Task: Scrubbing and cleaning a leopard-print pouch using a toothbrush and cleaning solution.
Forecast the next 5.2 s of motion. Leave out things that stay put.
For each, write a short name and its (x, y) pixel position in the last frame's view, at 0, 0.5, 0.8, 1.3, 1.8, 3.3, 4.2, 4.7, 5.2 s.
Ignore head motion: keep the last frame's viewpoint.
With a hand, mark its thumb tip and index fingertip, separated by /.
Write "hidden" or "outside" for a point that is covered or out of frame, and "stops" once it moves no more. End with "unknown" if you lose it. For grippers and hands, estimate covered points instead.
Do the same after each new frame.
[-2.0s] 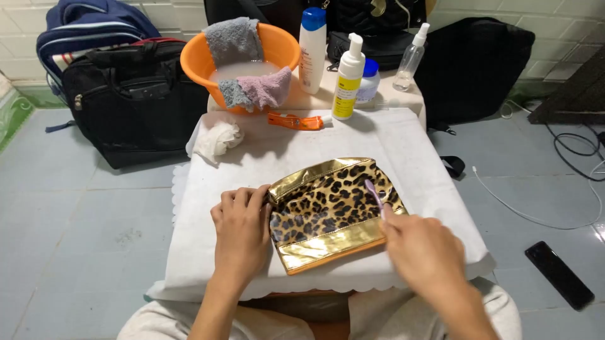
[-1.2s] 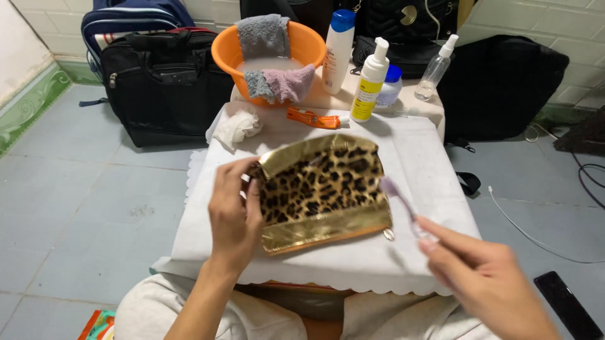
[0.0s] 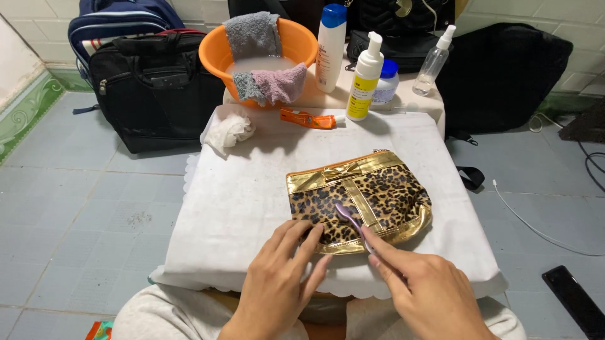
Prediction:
leopard-print pouch with gold trim: (359, 201) (358, 194) (356, 193) (358, 194) (358, 196) (355, 195) (347, 202) (347, 199) (346, 192)
purple toothbrush: (362, 234) (373, 237) (355, 207) (376, 257) (355, 216) (335, 225) (337, 250) (325, 242) (303, 205)
left hand: (328, 260)/(320, 227) (336, 252)/(328, 226) (360, 263)/(353, 239) (360, 262)/(354, 239) (356, 269)/(353, 239) (323, 259)/(323, 242) (316, 255)/(312, 235) (311, 253)/(308, 237) (308, 252)/(309, 234)
right hand: (378, 264)/(363, 236) (394, 278)/(385, 239) (370, 244)/(366, 218) (396, 296)/(388, 269) (369, 263)/(369, 220) (355, 265)/(344, 234) (364, 292)/(350, 255) (354, 289)/(337, 246) (322, 238)/(313, 207)

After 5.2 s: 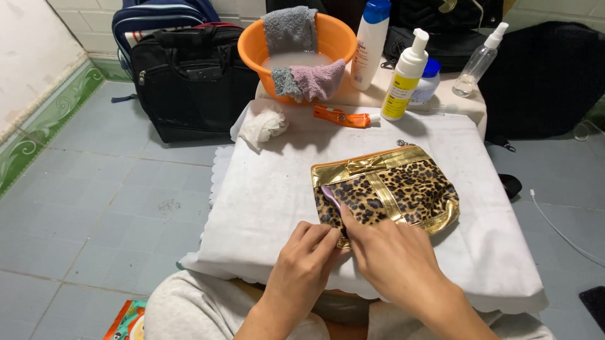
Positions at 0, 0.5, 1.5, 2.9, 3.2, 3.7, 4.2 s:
leopard-print pouch with gold trim: (385, 194) (396, 205) (392, 205) (394, 205) (395, 204) (393, 206) (394, 198)
purple toothbrush: (337, 203) (326, 199) (376, 227) (386, 235) (401, 240) (385, 246) (370, 218)
left hand: (340, 251)/(344, 233) (337, 259)/(343, 240) (343, 255)/(344, 243) (343, 257)/(344, 237) (349, 261)/(343, 234) (367, 246)/(356, 218) (366, 237)/(357, 209)
right hand: (355, 239)/(346, 206) (347, 225)/(337, 205) (397, 264)/(383, 225) (400, 267)/(388, 237) (414, 279)/(401, 247) (414, 291)/(397, 255) (398, 264)/(382, 225)

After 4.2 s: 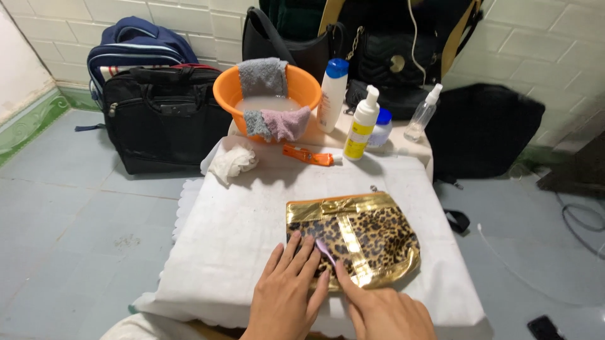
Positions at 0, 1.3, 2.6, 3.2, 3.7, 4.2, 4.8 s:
purple toothbrush: (332, 260) (345, 269) (362, 288) (357, 286) (297, 238) (309, 253) (309, 251)
white foam pump bottle with yellow label: (362, 127) (362, 127) (362, 127) (362, 127) (362, 127) (377, 149) (413, 268)
left hand: (327, 279)/(319, 251) (319, 277)/(312, 253) (316, 280)/(311, 271) (319, 276)/(312, 263) (298, 253)/(309, 276) (309, 264)/(302, 271) (322, 263)/(303, 274)
right hand: (357, 305)/(343, 266) (363, 313)/(356, 270) outside/(372, 296) (375, 327)/(364, 289) (381, 142)/(407, 91) (368, 146)/(373, 94) (374, 260)/(365, 230)

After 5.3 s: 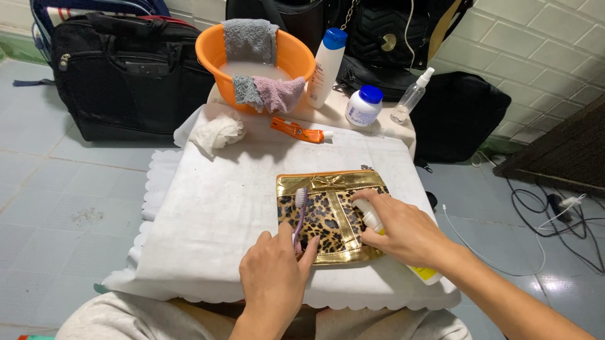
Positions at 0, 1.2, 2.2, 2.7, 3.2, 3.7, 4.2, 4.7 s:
purple toothbrush: (300, 225) (301, 227) (321, 227) (327, 228) (332, 228) (314, 231) stops
white foam pump bottle with yellow label: (401, 244) (403, 247) (402, 243) (382, 247) (382, 246) (411, 246) (405, 247) (400, 244)
left hand: (314, 240)/(293, 250) (314, 242)/(295, 252) (321, 237)/(310, 259) (328, 236)/(314, 268) (332, 236)/(316, 271) (314, 239)/(302, 267) stops
right hand: (366, 233)/(357, 197) (369, 239)/(365, 213) (371, 235)/(355, 189) (351, 238)/(339, 197) (354, 236)/(349, 202) (375, 242)/(358, 210) (369, 241)/(360, 216) (367, 240)/(356, 213)

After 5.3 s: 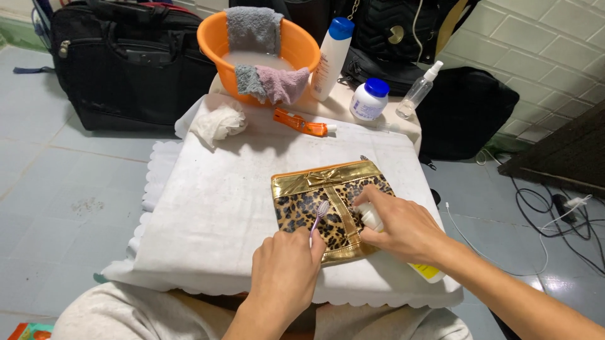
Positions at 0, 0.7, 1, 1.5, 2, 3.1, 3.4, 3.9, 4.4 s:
purple toothbrush: (316, 224) (314, 224) (314, 224) (311, 225) (275, 227) (277, 204) (276, 196) (337, 231) (340, 245)
white foam pump bottle with yellow label: (403, 243) (400, 240) (402, 241) (406, 239) (374, 243) (367, 93) (364, 101) stops
left hand: (315, 236)/(303, 258) (312, 239)/(302, 259) (313, 238)/(302, 260) (311, 237)/(300, 260) (278, 237)/(270, 271) (277, 214)/(275, 248) (276, 201)/(282, 234) (336, 226)/(358, 221) (308, 267)/(301, 243)
right hand: (367, 236)/(362, 207) (365, 235)/(356, 206) (367, 237)/(357, 207) (374, 232)/(358, 192) (337, 238)/(324, 208) (362, 85)/(389, 45) (357, 95)/(390, 55) (365, 280)/(353, 242) (363, 279)/(351, 250)

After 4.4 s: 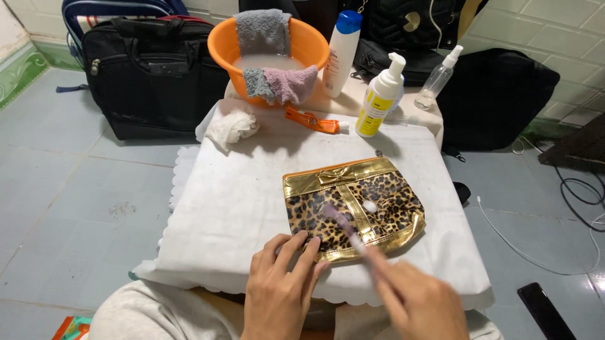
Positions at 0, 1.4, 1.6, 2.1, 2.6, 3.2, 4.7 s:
purple toothbrush: (357, 242) (357, 212) (362, 235) (330, 225) (369, 231) (343, 263) (313, 237)
left hand: (325, 265)/(317, 241) (319, 267)/(317, 250) (318, 267)/(316, 249) (316, 268)/(316, 250) (316, 265)/(315, 250) (315, 266)/(312, 253) (314, 271)/(313, 269)
right hand: (381, 276)/(369, 247) (379, 247)/(363, 219) (381, 260)/(368, 258) (352, 261)/(338, 234) (394, 266)/(378, 239) (384, 313)/(365, 285) (341, 283)/(328, 245)

